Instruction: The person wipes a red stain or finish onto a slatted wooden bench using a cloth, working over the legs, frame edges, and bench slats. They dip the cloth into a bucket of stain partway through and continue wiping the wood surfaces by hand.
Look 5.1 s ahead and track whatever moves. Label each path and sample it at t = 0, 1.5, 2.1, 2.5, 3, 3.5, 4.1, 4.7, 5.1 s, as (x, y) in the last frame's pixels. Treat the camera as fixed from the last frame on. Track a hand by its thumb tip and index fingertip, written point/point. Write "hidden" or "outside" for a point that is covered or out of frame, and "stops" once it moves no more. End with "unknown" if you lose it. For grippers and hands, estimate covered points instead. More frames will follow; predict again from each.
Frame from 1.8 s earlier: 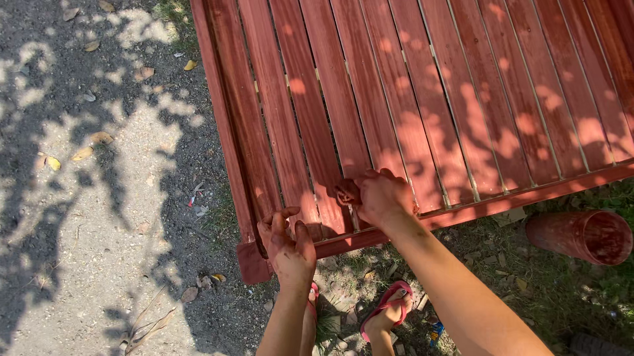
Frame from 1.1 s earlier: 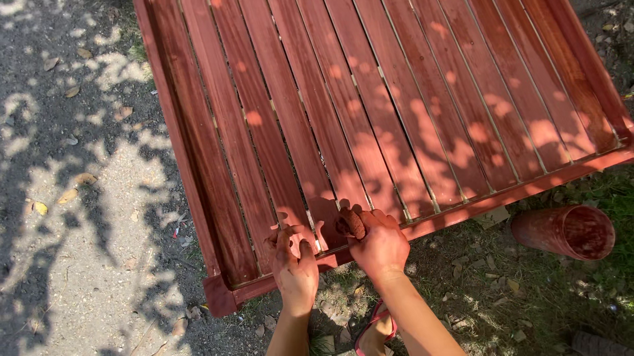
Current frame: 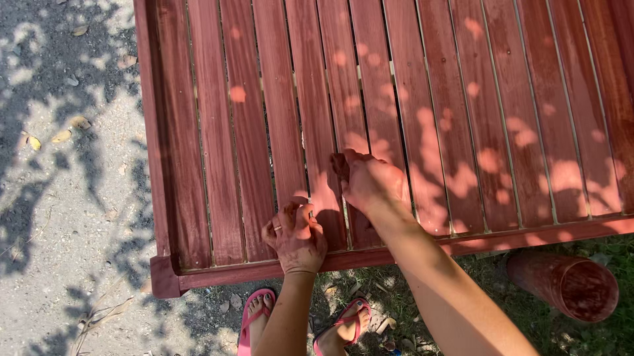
red-stained cloth rag: (343, 168) (352, 245) (396, 202) (402, 226) (369, 196) (403, 197) (405, 199) (428, 227) (441, 222)
left hand: (314, 224)/(308, 205) (323, 237)/(320, 215) (313, 229)/(310, 209) (343, 223)/(336, 204) (341, 226)/(331, 202) (343, 226)/(333, 208) (342, 225)/(332, 206) (341, 226)/(332, 208) (342, 230)/(332, 212)
right hand: (340, 186)/(354, 170) (368, 255)/(367, 250) (391, 214)/(391, 194) (391, 240)/(384, 227) (382, 210)/(374, 196) (401, 219)/(401, 206) (414, 207)/(401, 193) (411, 248)/(407, 237) (460, 232)/(453, 229)

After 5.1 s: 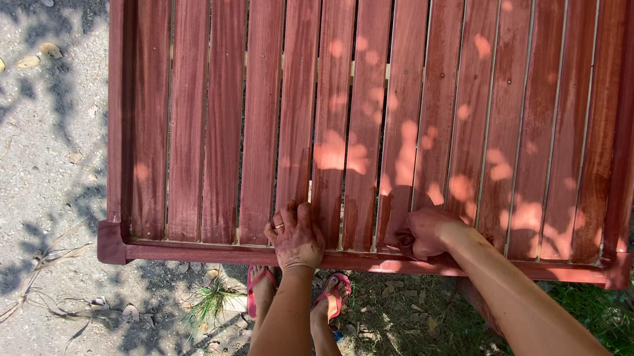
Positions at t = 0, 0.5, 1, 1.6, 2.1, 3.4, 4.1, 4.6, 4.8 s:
red-stained cloth rag: (408, 238) (373, 237) (378, 245) (401, 250) (387, 249) (427, 211) (456, 166) (424, 258) (437, 255)
left hand: (312, 227)/(305, 207) (303, 228)/(299, 206) (306, 230)/(301, 209) (307, 235)/(302, 216) (296, 228)/(292, 211) (385, 237)/(379, 208) (393, 241)/(381, 210) stops
right hand: (423, 252)/(417, 247) (384, 259)/(387, 250) (401, 255)/(396, 254) (414, 245)/(410, 246) (395, 262)/(393, 234) (433, 227)/(437, 208) (458, 181)/(465, 161) (444, 273)/(439, 257) (447, 267)/(445, 255)

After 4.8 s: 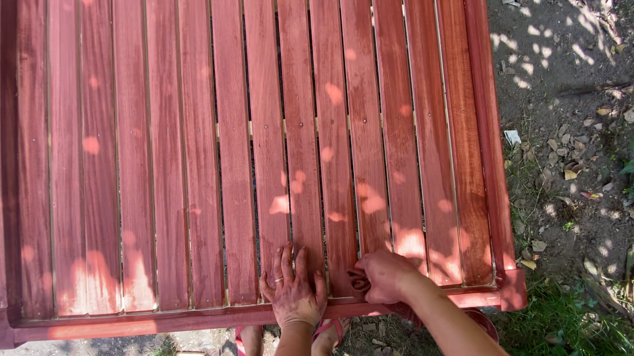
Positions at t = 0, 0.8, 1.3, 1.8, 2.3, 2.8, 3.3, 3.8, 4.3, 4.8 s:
red-stained cloth rag: (362, 283) (379, 272) (372, 277) (399, 262) (399, 179) (432, 291) (422, 281) (403, 283) (444, 256) (437, 238)
left hand: (317, 275)/(302, 246) (313, 277)/(299, 246) (304, 279)/(293, 250) (304, 271)/(278, 247) (367, 255)/(346, 228) (367, 269)/(351, 241) stops
right hand: (370, 295)/(370, 282) (396, 291)/(393, 273) (394, 299)/(381, 269) (403, 271)/(400, 248) (407, 196)/(402, 162) (424, 307)/(398, 281) (411, 276)/(399, 255) (415, 291)/(406, 260) (412, 262)/(403, 244) (439, 250)/(435, 229)

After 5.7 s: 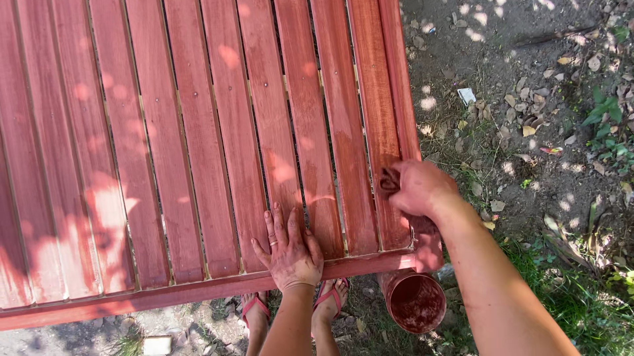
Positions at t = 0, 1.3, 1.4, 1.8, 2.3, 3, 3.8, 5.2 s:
red-stained cloth rag: (390, 183) (417, 212) (417, 227) (393, 70) (405, 212) (418, 282) (437, 344) (387, 328)
left hand: (306, 235)/(291, 209) (302, 240)/(285, 214) (301, 240)/(285, 213) (298, 244)/(282, 216) (297, 243)/(283, 216) (297, 235)/(284, 210) (372, 332)/(388, 323) (380, 293)/(376, 305)
right hand: (399, 203)/(391, 177) (412, 222)/(406, 198) (419, 239)/(407, 215) (394, 82)/(391, 54) (414, 229)/(397, 195) (401, 293)/(407, 262) (447, 345)/(462, 341) (391, 339)/(404, 329)

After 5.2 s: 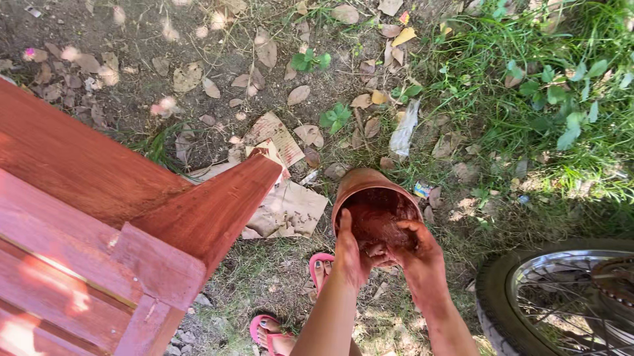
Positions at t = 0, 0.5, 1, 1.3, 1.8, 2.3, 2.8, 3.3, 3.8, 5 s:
red-stained cloth rag: (381, 235) (381, 236) (378, 235) (378, 230) (404, 249) (407, 265) (407, 245) (390, 256) (405, 239) (409, 259)
left hand: (345, 209)/(365, 217) (367, 206)/(373, 206) (382, 204)/(393, 207) (387, 211)/(397, 219) (392, 218)/(384, 218) (416, 253)/(405, 241) (396, 217)/(405, 219) (409, 225)/(420, 236) (378, 197)/(400, 222) (414, 226)/(440, 248)
right hand: (389, 247)/(394, 222) (383, 220)/(401, 221) (377, 239)/(382, 236) (370, 258)/(364, 254) (427, 235)/(432, 233) (431, 260)/(410, 257) (415, 240)/(428, 245) (388, 280)/(393, 278) (403, 234)/(419, 227) (399, 309)/(406, 308)

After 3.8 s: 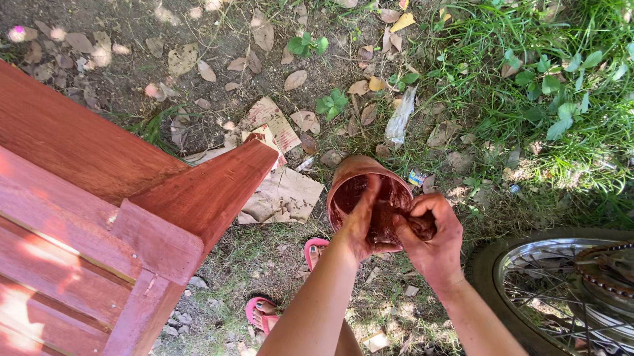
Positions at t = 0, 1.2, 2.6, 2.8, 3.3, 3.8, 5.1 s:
red-stained cloth rag: (398, 225) (402, 244) (381, 229) (326, 239) (279, 269) (285, 185) outside
left hand: (373, 184)/(394, 209) (407, 213)/(432, 234) (332, 207)/(343, 205) (298, 224)/(312, 220) (243, 244)/(273, 220) (264, 232)/(248, 222) outside/(113, 351)
right hand: (396, 220)/(412, 213) (390, 291)/(397, 290) (399, 238)/(411, 214) (351, 248)/(355, 226) (284, 261)/(284, 227) (286, 161)/(276, 161) outside

